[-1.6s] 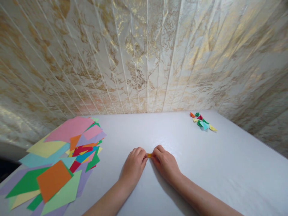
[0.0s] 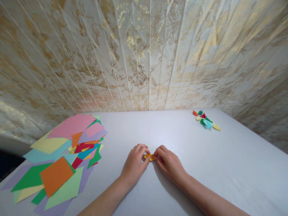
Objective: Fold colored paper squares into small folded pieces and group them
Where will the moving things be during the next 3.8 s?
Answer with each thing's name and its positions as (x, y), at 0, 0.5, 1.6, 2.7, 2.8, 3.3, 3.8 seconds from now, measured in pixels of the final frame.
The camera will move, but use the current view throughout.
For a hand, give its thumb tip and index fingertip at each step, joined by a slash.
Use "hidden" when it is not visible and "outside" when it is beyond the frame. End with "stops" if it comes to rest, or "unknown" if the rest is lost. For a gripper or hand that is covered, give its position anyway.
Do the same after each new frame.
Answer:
left hand: (146, 156)/(149, 155) (146, 158)/(149, 159) (147, 156)/(151, 157) (147, 156)/(149, 156) (147, 156)/(149, 156) (148, 154)/(150, 156) (143, 152)/(145, 150)

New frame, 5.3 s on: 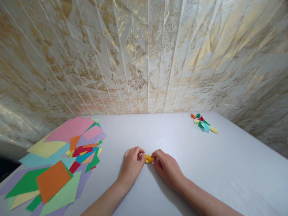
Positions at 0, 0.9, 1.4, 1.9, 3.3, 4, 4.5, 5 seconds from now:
yellow folded paper piece: (149, 158) (177, 135) (203, 128) (209, 130) (210, 132) stops
orange paper square: (53, 181) (53, 181) (53, 181) (53, 181) (53, 181) (53, 181) (49, 182) (44, 179)
left hand: (142, 155)/(144, 155) (144, 151)/(144, 153) (144, 152)/(144, 155) (144, 153)/(144, 155) (142, 154)/(144, 154) (110, 163)/(113, 159) (62, 185)/(57, 178) (48, 184)/(57, 182)
right hand: (158, 162)/(152, 161) (186, 142)/(182, 142) (207, 132)/(205, 133) (213, 133)/(211, 134) (138, 182)/(138, 187) (134, 183)/(138, 190) stops

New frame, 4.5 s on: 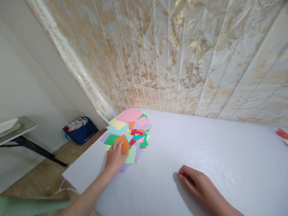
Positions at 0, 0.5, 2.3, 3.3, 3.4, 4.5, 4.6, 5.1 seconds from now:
orange paper square: (122, 143) (121, 141) (130, 140) (157, 133) (188, 145) (201, 149) (202, 151) (196, 151)
left hand: (126, 149)/(123, 143) (121, 144)/(123, 146) (130, 150)/(130, 149) (160, 152)/(159, 149) (181, 160)/(183, 160) (182, 153)/(190, 154) (187, 156)/(193, 158) (189, 150)/(189, 151)
right hand: (180, 176)/(183, 183) (181, 175)/(183, 183) (186, 178)/(181, 181) (185, 164)/(180, 162) (199, 149)/(189, 151) (203, 150)/(204, 152) (202, 151)/(202, 152) (200, 156)/(194, 155)

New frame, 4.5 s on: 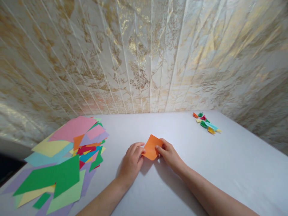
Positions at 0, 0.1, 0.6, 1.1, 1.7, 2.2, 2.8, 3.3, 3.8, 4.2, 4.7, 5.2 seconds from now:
orange paper square: (152, 148) (153, 149) (148, 151) (147, 151) (147, 152) (146, 153) (146, 154) stops
left hand: (139, 156)/(146, 154) (143, 158)/(149, 157) (144, 151)/(145, 152) (144, 151)/(143, 154) (143, 151)/(141, 151) (143, 150)/(140, 150) (144, 150)/(143, 153) (145, 151)/(144, 155) (142, 153)/(142, 158) stops
right hand: (155, 147)/(156, 148) (155, 148)/(155, 149) (154, 153)/(149, 154) (151, 151)/(153, 156) (152, 152)/(156, 157) (152, 153)/(154, 157) (152, 155)/(153, 158) (152, 151)/(153, 156) (154, 155)/(149, 154) (150, 169)/(144, 165) (154, 170)/(151, 167) (143, 176)/(138, 168)

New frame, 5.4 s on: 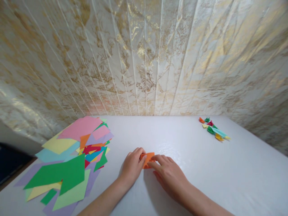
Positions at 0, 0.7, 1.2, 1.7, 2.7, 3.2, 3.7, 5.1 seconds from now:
orange paper square: (148, 159) (150, 153) (153, 154) (151, 155) stops
left hand: (145, 155)/(146, 159) (149, 152)/(147, 151) (149, 155)/(148, 157) (151, 156)/(147, 160) (156, 160)/(160, 163) (155, 159)/(158, 161) (154, 159)/(155, 160) (154, 158)/(155, 160)
right hand: (157, 169)/(148, 165) (160, 156)/(156, 158) (163, 153)/(156, 149) (155, 159)/(153, 161) (156, 156)/(159, 162) (155, 155)/(157, 155) (155, 155)/(157, 155) (157, 154)/(160, 157)

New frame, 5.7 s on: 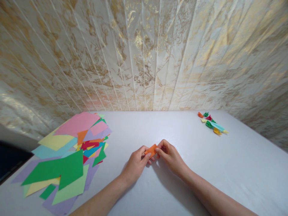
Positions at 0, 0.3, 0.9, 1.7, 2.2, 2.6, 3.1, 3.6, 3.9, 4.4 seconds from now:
orange paper square: (151, 151) (152, 149) (151, 148) (153, 160) (140, 145) (146, 151) (147, 155) (156, 147) (152, 148) (151, 149)
left hand: (153, 152)/(153, 155) (153, 151)/(153, 155) (151, 149)/(150, 152) (151, 151)/(151, 154) (139, 138)/(137, 141) (145, 142)/(142, 146) (147, 146)/(145, 149) (157, 153)/(155, 146) (148, 151)/(148, 142) (145, 153)/(150, 145)
right hand: (155, 148)/(159, 150) (151, 153)/(155, 156) (159, 144)/(160, 148) (155, 156)/(155, 156) (158, 156)/(158, 156) (157, 160)/(151, 156) (155, 162)/(151, 159) (157, 150)/(158, 151) (158, 154)/(154, 141) (159, 155)/(153, 156)

